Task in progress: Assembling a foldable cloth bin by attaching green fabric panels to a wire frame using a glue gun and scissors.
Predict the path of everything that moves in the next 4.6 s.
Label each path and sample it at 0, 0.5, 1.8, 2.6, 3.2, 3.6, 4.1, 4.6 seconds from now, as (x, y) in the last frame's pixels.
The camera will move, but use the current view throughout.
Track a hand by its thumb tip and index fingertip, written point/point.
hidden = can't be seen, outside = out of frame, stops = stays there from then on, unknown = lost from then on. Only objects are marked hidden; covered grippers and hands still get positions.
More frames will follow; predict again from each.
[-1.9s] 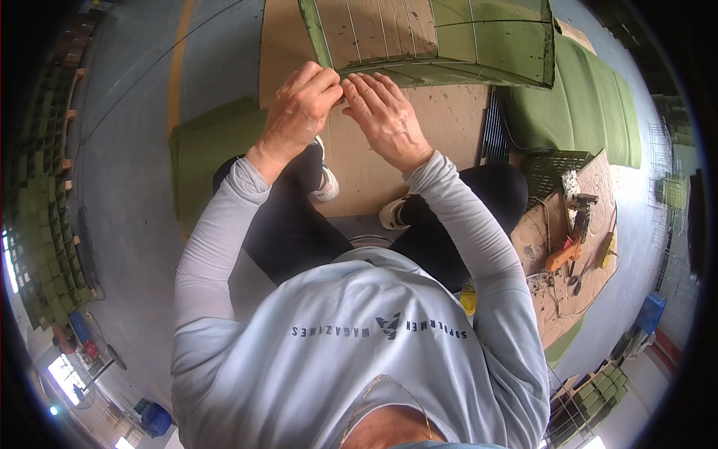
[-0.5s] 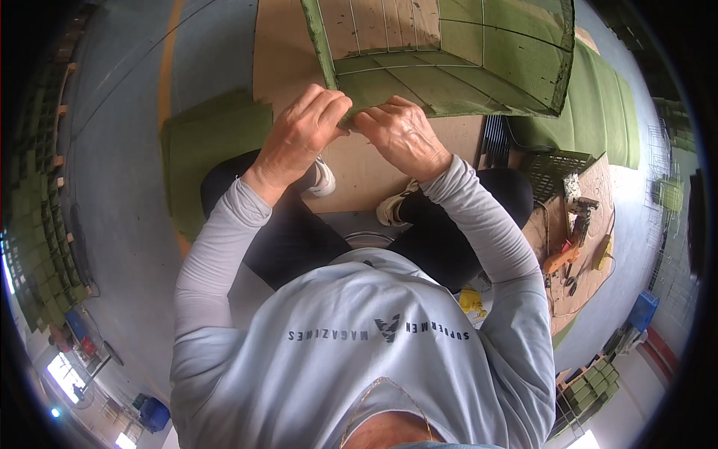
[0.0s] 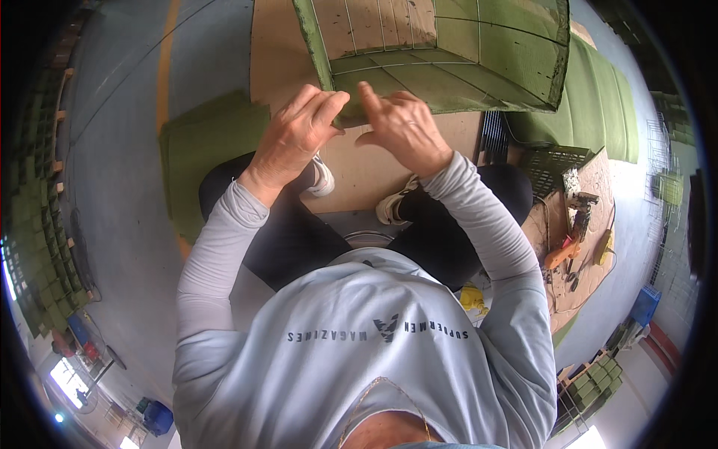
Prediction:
green fabric-covered wire bin: (432, 58) (435, 40) (384, 21) outside outside (393, 9) (472, 108) (471, 125)
left hand: (333, 130)/(347, 97) (327, 103)/(335, 84) (360, 23)/outside (363, 35)/(363, 6) (345, 23)/outside (381, 73)/(395, 39) (435, 183)/(459, 174) (439, 192)/(464, 186)
right hand: (364, 139)/(367, 102) (377, 100)/(381, 79) (427, 3)/outside (406, 30)/outside (421, 29)/outside (454, 95)/(459, 69) (528, 166)/(544, 146) (480, 226)/(485, 202)

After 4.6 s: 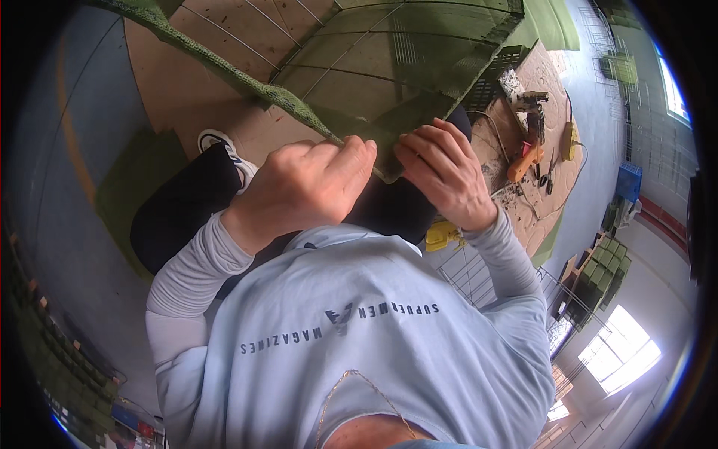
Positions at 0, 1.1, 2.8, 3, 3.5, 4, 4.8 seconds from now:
green fabric-covered wire bin: (353, 67) (357, 68) (343, 54) (348, 51) (340, 51) (339, 44) (322, 5)
right hand: (410, 175)/(404, 147) (395, 174)/(384, 154) (397, 167)/(369, 114) (395, 158)/(379, 135) (428, 117)/(409, 85) (455, 97)/(437, 60) (433, 118)/(412, 80)

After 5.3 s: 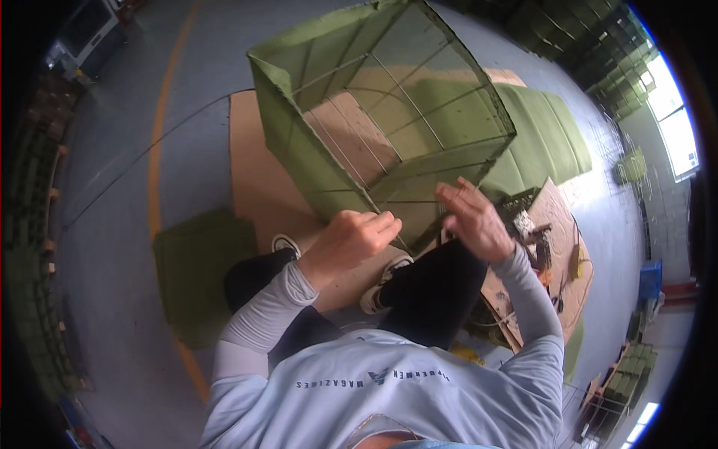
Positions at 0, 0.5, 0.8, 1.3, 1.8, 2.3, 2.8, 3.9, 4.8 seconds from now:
green fabric-covered wire bin: (381, 126) (390, 123) (379, 114) (382, 119) (373, 109) (363, 97) (341, 141) (342, 205) (348, 214)
left hand: (383, 234)/(392, 223) (366, 215)/(371, 175) (338, 155)/(321, 140) (362, 119)/(352, 119) (300, 24)/(286, 11) (282, 14)/(271, 15) (196, 145)/(187, 156) (247, 164)/(242, 153) (348, 277)/(356, 264)
right hand: (439, 228)/(439, 199) (410, 270)/(417, 243) (403, 228)/(406, 206) (482, 155)/(494, 120) (486, 136)/(483, 133) (495, 119)/(497, 109) (482, 61)/(483, 47) (467, 130)/(470, 124) (461, 170)/(466, 173)

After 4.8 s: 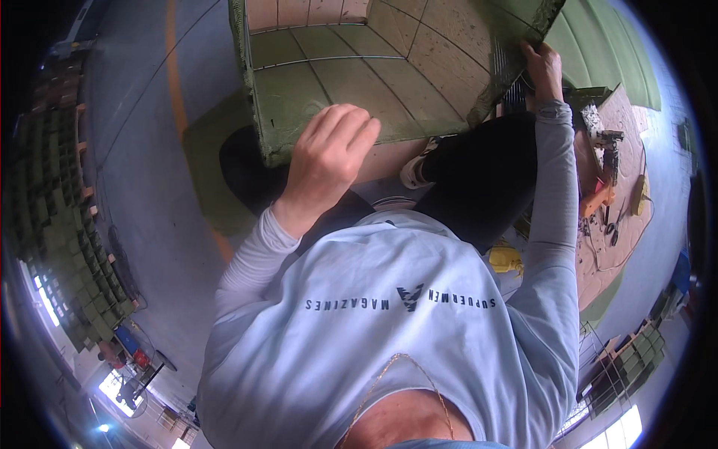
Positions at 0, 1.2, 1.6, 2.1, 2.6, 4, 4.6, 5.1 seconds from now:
green fabric-covered wire bin: (376, 67) (365, 55) (364, 68) (364, 68) (359, 75) (355, 73) (353, 85) (361, 91)
orange hot glue gun: (602, 191) (603, 193) (622, 194) (639, 194) (553, 94) (548, 139) (544, 132) (529, 150)
left hand: (366, 135)/(375, 117) (443, 130)/(437, 114) (453, 138)/(451, 122) (448, 120)/(464, 115) (463, 130)/(480, 125) (463, 130)/(468, 122) (466, 132)/(467, 127) (473, 129)/(471, 124)
right hand: (522, 40)/(528, 47) (606, 201)/(606, 191) (622, 202)/(619, 191) (632, 205)/(640, 174) (543, 120)/(533, 99) (527, 161)/(528, 152) (525, 151)/(530, 148) (521, 169)/(532, 154)

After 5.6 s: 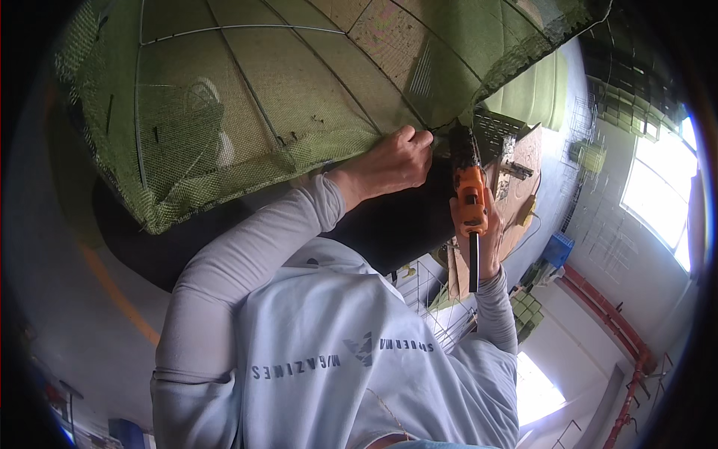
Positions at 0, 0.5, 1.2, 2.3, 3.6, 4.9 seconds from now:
orange hot glue gun: (469, 185) (477, 183) (468, 188) (461, 189) (459, 204) (457, 207)
left hand: (408, 159)/(407, 157) (408, 162)/(406, 158) (408, 161)/(402, 160) (396, 159)/(396, 153) (348, 172)/(356, 165) (351, 172)/(356, 165)
right hand: (453, 205)/(468, 199) (458, 200)/(473, 185) (449, 204)/(464, 191) (445, 205)/(458, 195) (437, 225)/(437, 213) (437, 225)/(437, 215)

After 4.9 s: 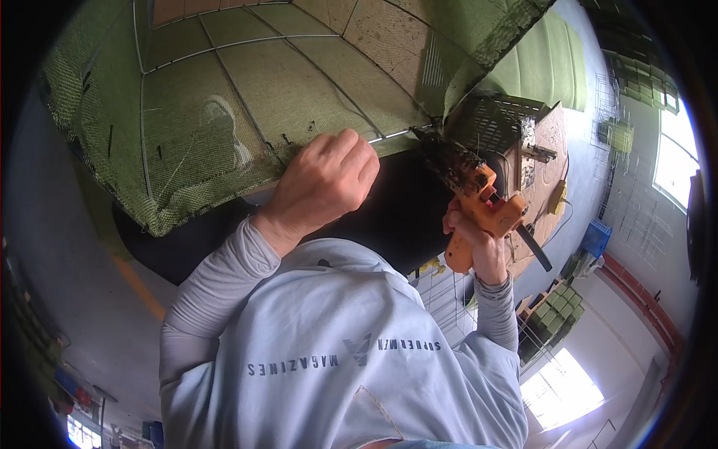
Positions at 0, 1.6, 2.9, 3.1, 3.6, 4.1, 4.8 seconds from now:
green fabric-covered wire bin: (275, 90) (274, 93) (275, 95) (277, 92) (278, 88) (282, 89) (290, 94)
orange hot glue gun: (476, 193) (464, 201) (452, 198) (454, 200) (446, 207) (428, 223) (415, 227)
left hand: (356, 165)/(360, 157) (355, 170)/(359, 161) (356, 171)/(354, 169) (346, 170)/(350, 162) (318, 166)/(319, 160) (302, 180)/(305, 174) (283, 182)/(291, 175)
right hand: (455, 214)/(455, 204) (441, 225)/(442, 214) (433, 233)/(432, 213) (435, 234)/(434, 216) (428, 240)/(426, 221) (409, 273)/(404, 254) (403, 264)/(399, 250)

